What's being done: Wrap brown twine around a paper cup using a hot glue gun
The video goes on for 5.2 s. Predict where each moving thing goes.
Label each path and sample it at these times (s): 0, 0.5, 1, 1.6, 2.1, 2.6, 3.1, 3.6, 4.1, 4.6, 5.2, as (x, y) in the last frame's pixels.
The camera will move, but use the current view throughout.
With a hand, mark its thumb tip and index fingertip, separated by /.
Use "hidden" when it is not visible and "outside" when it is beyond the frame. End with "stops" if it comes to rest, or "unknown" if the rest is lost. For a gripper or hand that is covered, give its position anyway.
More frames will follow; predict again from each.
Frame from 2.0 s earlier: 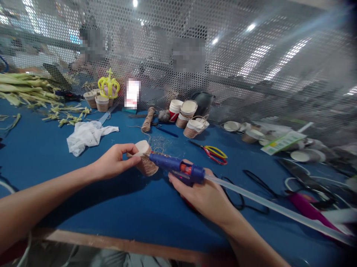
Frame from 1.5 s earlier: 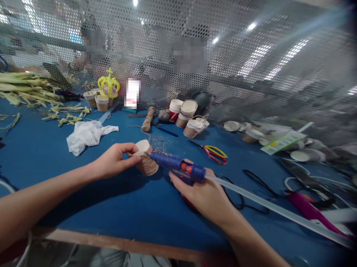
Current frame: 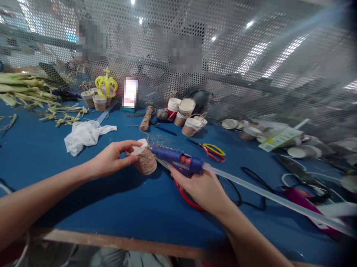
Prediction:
blue hot glue gun: (179, 161) (180, 158) (179, 163) (173, 167) (176, 166) (179, 163) (181, 158) (181, 155) (182, 156) (182, 158) (180, 162)
right hand: (178, 169)/(167, 167) (181, 167)/(169, 163) (173, 167)/(168, 173) (170, 171)/(164, 175) (172, 173)/(166, 175) (172, 168)/(169, 174) (181, 170)/(167, 168) (173, 161)/(176, 168) (178, 162)/(175, 168) (174, 167)/(177, 177) (172, 168)/(171, 175)

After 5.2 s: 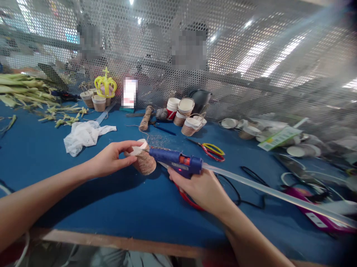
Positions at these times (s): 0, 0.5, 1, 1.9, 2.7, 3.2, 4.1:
twine-wrapped paper cup: (143, 158) (143, 158) (143, 159) (144, 158) (142, 158) (142, 161) (143, 168)
blue hot glue gun: (179, 162) (171, 166) (179, 159) (179, 148) stops
brown twine strand: hidden hidden hidden hidden (149, 138) (149, 157) (156, 156)
left hand: (137, 157)/(143, 144) (137, 158)/(144, 144) (136, 158)/(143, 145) (136, 158)/(143, 145) (136, 158)/(141, 158) (138, 159)/(141, 160) (138, 167)/(137, 170)
right hand: (171, 168)/(170, 175) (165, 172)/(170, 185) (169, 167)/(173, 177) (169, 158)/(171, 166) (177, 144)/(183, 150) (149, 161)/(152, 165) (158, 158)/(157, 163)

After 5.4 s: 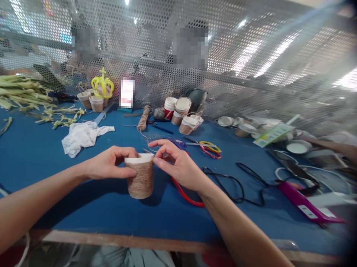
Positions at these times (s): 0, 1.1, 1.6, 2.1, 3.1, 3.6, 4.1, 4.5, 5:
twine-wrapped paper cup: (140, 176) (141, 183) (139, 179) (139, 178) (139, 175) (138, 173) (137, 156) (137, 159) (136, 156)
blue hot glue gun: (178, 145) (178, 145) (178, 145) (178, 145) (178, 145) (178, 145) (178, 145) (177, 143) (185, 133)
brown twine strand: (154, 156) (155, 164) (149, 170) (149, 168) (146, 169) (146, 166) (156, 159) (151, 159) (151, 159)
left hand: (136, 173)/(130, 171) (134, 174)/(133, 167) (142, 178)/(139, 178) (141, 175)/(135, 175) (143, 175)/(139, 173) (139, 166)/(138, 170) (135, 154)/(131, 158) (134, 161)/(130, 166) (134, 152)/(128, 157)
right hand: (155, 159)/(158, 162) (156, 167)/(162, 168) (153, 174)/(155, 177) (152, 170)/(154, 173) (149, 169)/(150, 172) (150, 168)/(148, 162) (162, 153)/(160, 158) (177, 146)/(178, 143) (172, 148)/(174, 156)

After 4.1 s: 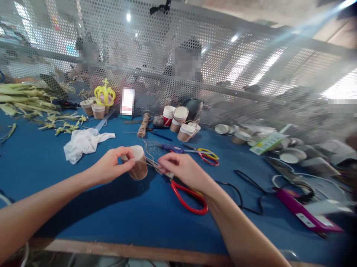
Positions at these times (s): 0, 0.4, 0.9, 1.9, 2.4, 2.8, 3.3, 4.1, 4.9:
blue hot glue gun: (177, 151) (176, 151) (182, 143) (165, 167) (165, 167) (165, 166) (168, 166) (169, 163) (169, 159)
brown twine strand: (156, 165) (147, 164) stops
left hand: (135, 160)/(132, 165) (134, 167)/(131, 172) (134, 159)/(129, 164) (134, 158)/(129, 162) (134, 158)/(129, 159) (133, 159)/(128, 158) (131, 160)/(128, 160) (129, 160)/(125, 159) (127, 160)/(125, 159)
right hand: (162, 160)/(159, 165) (175, 153)/(177, 150) (171, 155)/(172, 163) (161, 171)/(160, 177) (161, 173)/(162, 178) (162, 173)/(160, 178) (165, 176)/(158, 175) (166, 172)/(161, 173) (163, 166)/(169, 178)

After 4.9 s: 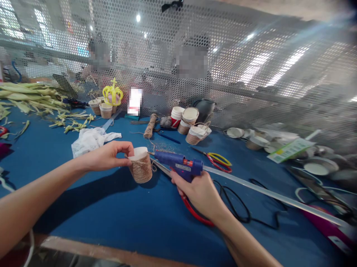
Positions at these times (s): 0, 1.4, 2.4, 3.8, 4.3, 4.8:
blue hot glue gun: (180, 164) (180, 165) (181, 167) (180, 167) (179, 170) (176, 174)
right hand: (171, 170)/(177, 184) (170, 172)/(176, 186) (171, 174)/(177, 187) (171, 173)/(176, 186) (169, 177)/(172, 188) (169, 182)/(163, 183)

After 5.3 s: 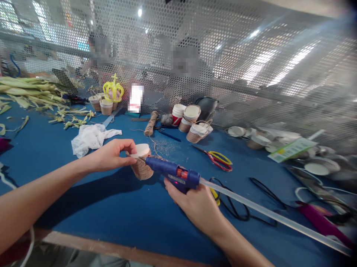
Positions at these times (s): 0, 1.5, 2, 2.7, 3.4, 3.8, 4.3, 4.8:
twine-wrapped paper cup: (142, 162) (142, 163) (142, 162) (140, 163) (141, 167) (142, 173) (145, 181) (143, 182)
blue hot glue gun: (176, 174) (179, 170) (185, 163) (186, 147) (186, 152) stops
brown twine strand: (155, 166) (155, 166) (155, 166) (155, 166) (154, 161) (158, 162) (161, 164) (162, 166)
left hand: (137, 160)/(132, 158) (137, 159)/(132, 158) (136, 159)/(132, 158) (135, 158)/(131, 156) (137, 163)/(134, 160) (140, 167)/(136, 165) (139, 172)/(136, 166) (138, 172)/(135, 165)
right hand: (174, 187)/(160, 182) (174, 176)/(169, 180) (174, 170)/(176, 179) (180, 147)/(180, 147) (151, 171)/(156, 166) (162, 159)/(159, 168) (163, 163)/(164, 169) (165, 167)/(166, 175)

